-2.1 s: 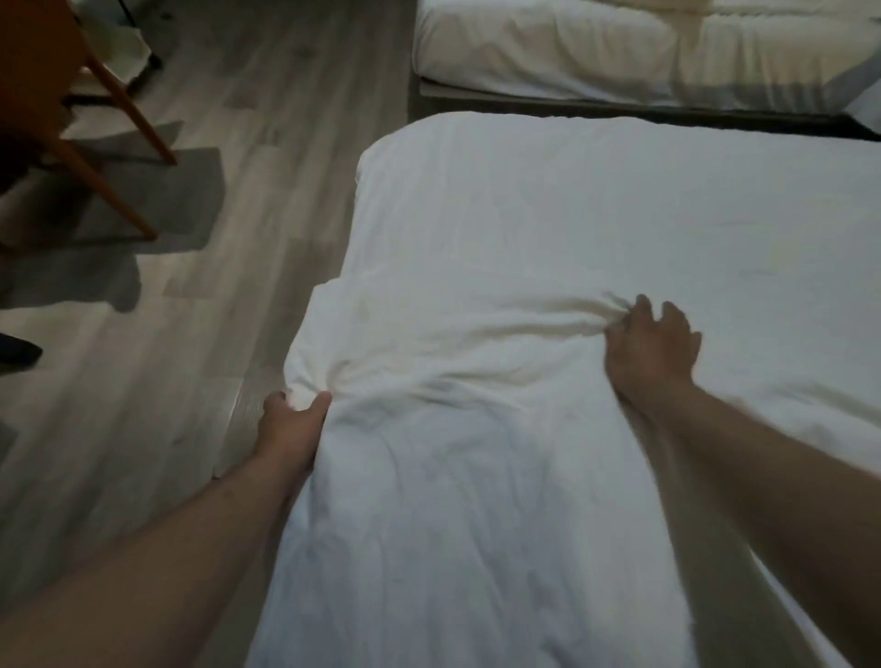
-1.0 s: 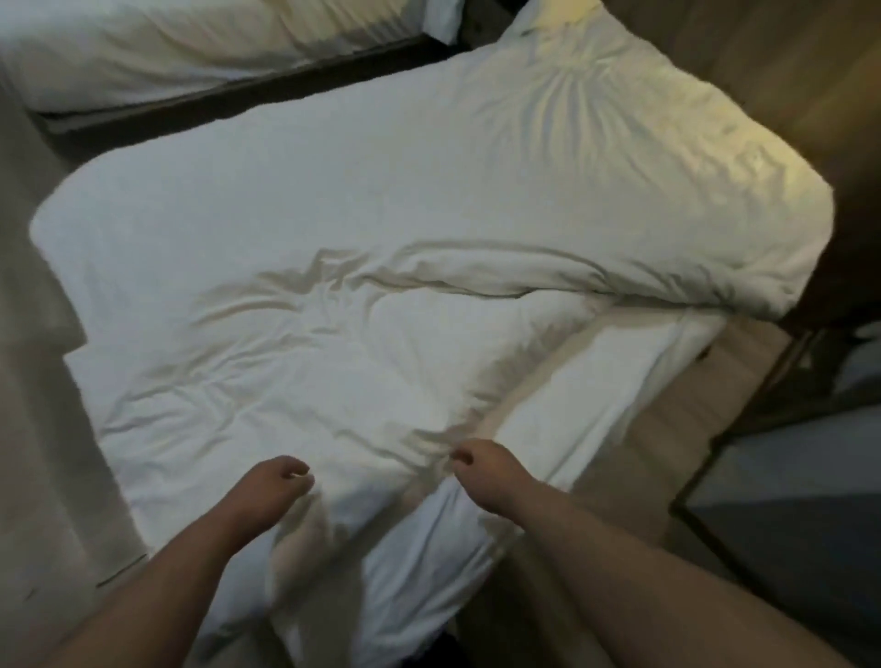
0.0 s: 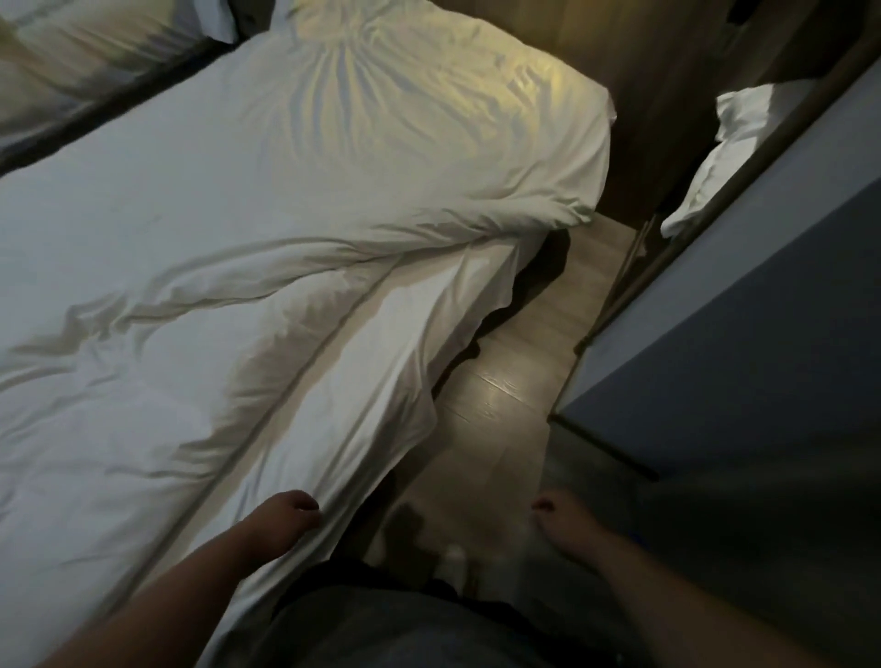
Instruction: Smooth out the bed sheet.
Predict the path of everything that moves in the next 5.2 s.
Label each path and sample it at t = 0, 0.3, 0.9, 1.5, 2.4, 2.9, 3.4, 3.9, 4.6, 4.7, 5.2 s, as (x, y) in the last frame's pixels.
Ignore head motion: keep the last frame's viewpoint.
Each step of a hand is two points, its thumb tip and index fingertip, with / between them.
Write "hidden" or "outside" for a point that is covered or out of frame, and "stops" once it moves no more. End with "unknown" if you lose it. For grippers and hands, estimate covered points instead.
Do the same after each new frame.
white duvet: (207, 255) (207, 255) (207, 255) (306, 227) (336, 176) (323, 155) (283, 195) (273, 205) (245, 212) (244, 205) (254, 190)
left hand: (318, 516)/(318, 514) (364, 440)/(361, 441) (393, 305)/(390, 311) (439, 239)/(426, 214) (377, 131)/(378, 140) (323, 92)/(309, 100) (269, 204)/(257, 224) (223, 219)/(216, 230) (164, 260)/(154, 261) (138, 244)/(128, 242) (263, 193)/(230, 190)
right hand: (537, 516)/(529, 523) (557, 460)/(553, 470) (549, 315)/(541, 321) (521, 215)/(513, 213) (496, 161)/(500, 150) (429, 50)/(423, 36) (338, 124)/(330, 121) (326, 161)/(333, 159) (313, 145)/(317, 145) (309, 139)/(315, 138) (315, 154)/(310, 140)

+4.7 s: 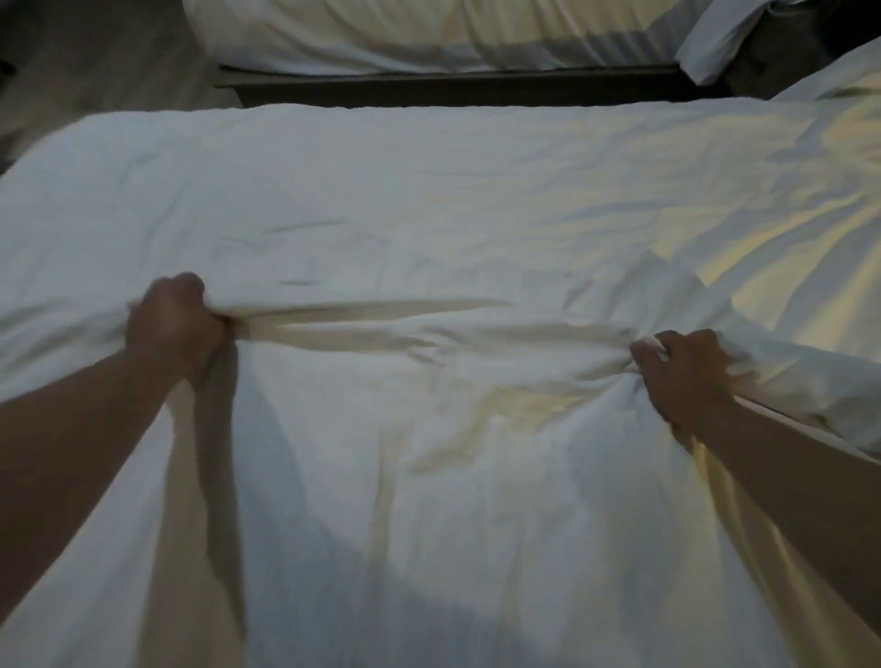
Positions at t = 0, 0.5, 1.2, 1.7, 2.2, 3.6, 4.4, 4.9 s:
white duvet: (440, 337) (473, 334) (628, 370) (628, 370) outside outside outside outside
left hand: (211, 318)/(199, 308) (448, 384)/(420, 325) (547, 455)/(524, 446) outside outside outside outside outside
right hand: (637, 343)/(653, 343) (622, 371)/(641, 338) (783, 613)/(784, 550) outside outside outside outside outside

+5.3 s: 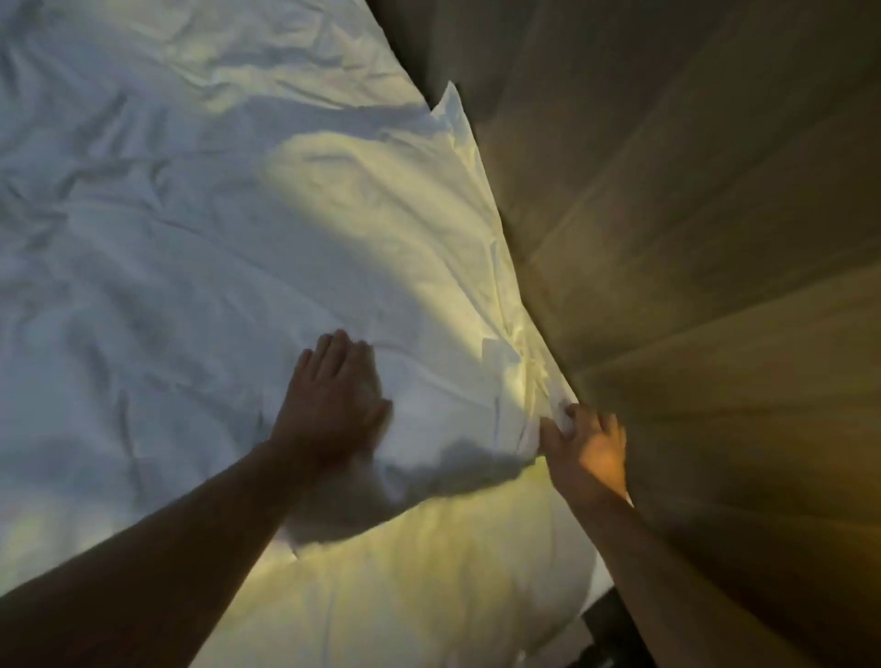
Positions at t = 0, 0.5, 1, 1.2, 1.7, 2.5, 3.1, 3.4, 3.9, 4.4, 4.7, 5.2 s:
white duvet: (220, 275) (254, 294) (258, 299) (264, 294) (227, 318) (77, 293) (145, 250) (134, 257) (168, 251) outside outside outside
left hand: (388, 404)/(360, 347) (416, 508)/(386, 417) (368, 448)/(379, 402) (373, 496)/(398, 442) (394, 513)/(425, 473) (136, 417)/(107, 399) outside (93, 258)/(10, 200) (146, 245)/(89, 212) outside outside outside
right hand: (547, 421)/(559, 417) (519, 448)/(513, 461) (598, 449)/(608, 446) (585, 420)/(592, 414) (559, 391)/(599, 377) (351, 312)/(356, 281) (385, 181)/(401, 170) (329, 178)/(333, 131) (385, 165)/(408, 150) (70, 270)/(76, 223) (88, 283)/(100, 234) (99, 282)/(107, 234)

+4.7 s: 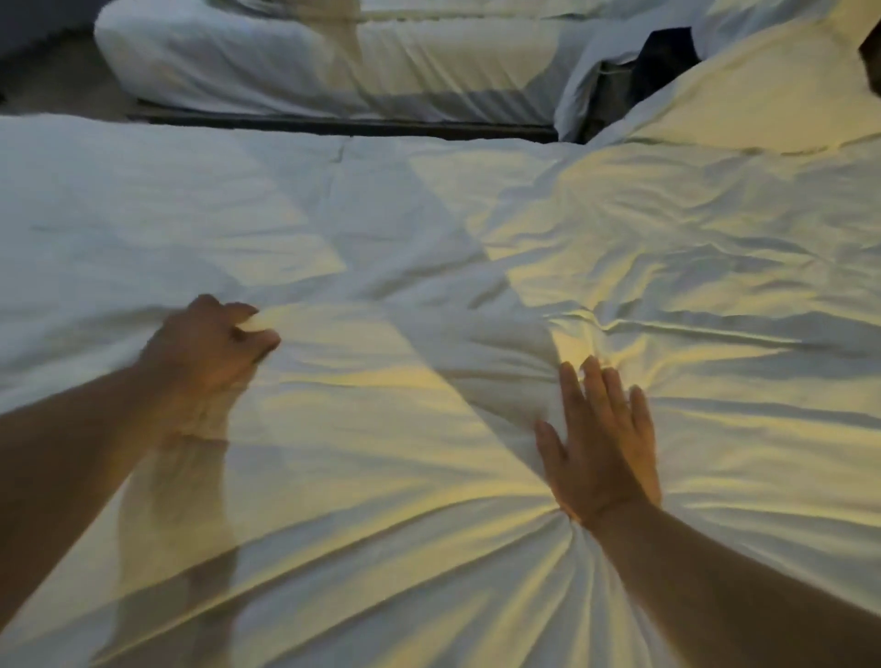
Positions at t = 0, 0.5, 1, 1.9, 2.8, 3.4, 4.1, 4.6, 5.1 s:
white duvet: (372, 372) (352, 359) (303, 392) (138, 330) (115, 329) outside outside outside outside
left hand: (272, 333)/(252, 323) (301, 327)/(247, 277) (253, 443)/(219, 398) outside outside outside outside outside outside
right hand: (543, 424)/(570, 373) (546, 424)/(570, 373) (541, 419)/(568, 368) (168, 363)/(228, 324) (39, 326)/(99, 285) outside outside outside outside

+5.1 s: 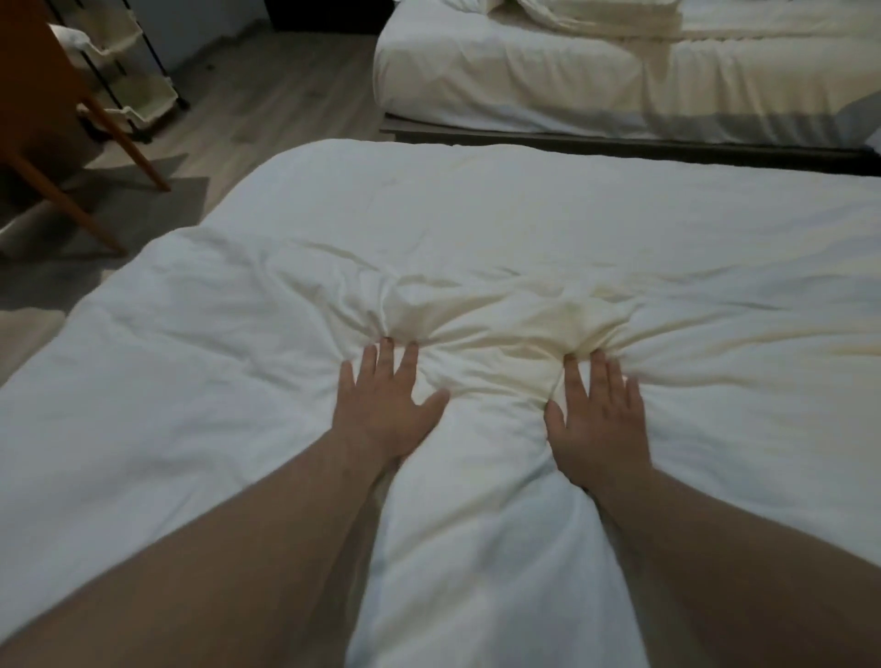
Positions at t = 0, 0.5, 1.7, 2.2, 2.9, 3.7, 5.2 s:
white duvet: (551, 372) (14, 510) stops
left hand: (441, 390)/(410, 342) outside unknown
right hand: (551, 404)/(574, 361) outside unknown

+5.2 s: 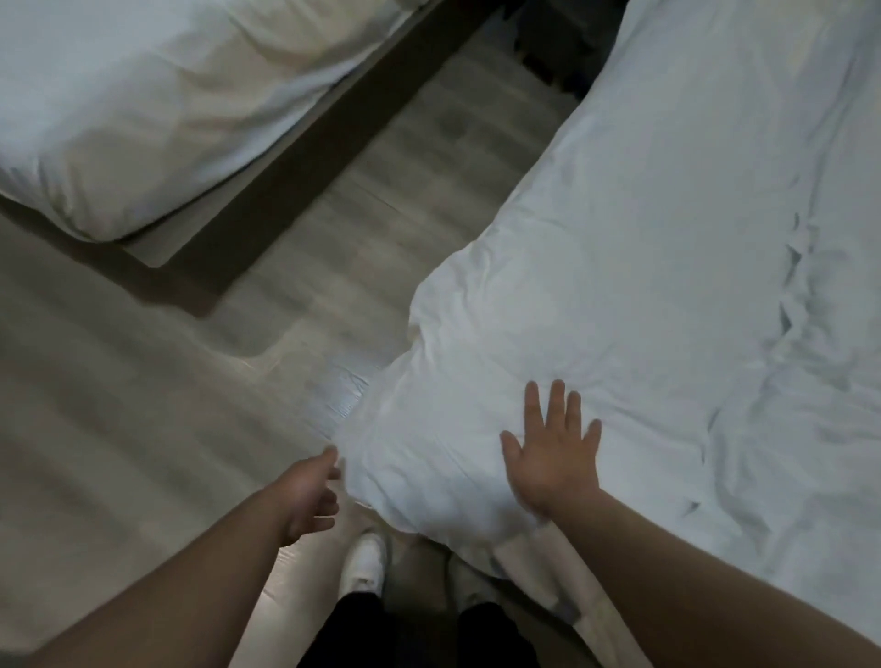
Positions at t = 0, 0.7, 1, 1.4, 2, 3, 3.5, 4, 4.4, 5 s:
white duvet: (730, 275) (679, 344) (770, 355) (839, 358) outside outside outside outside outside outside
left hand: (337, 447)/(346, 481) (320, 422)/(328, 411) (447, 466)/(441, 462) (529, 517)/(549, 509) (570, 416)/(527, 375) (759, 532)/(682, 495) (822, 561)/(789, 518) (833, 584)/(756, 551) (811, 575)/(763, 558) outside
right hand: (508, 429)/(537, 384) (507, 431)/(536, 389) (528, 411)/(524, 410) (559, 418)/(554, 410) (755, 463)/(737, 453) outside outside outside outside outside

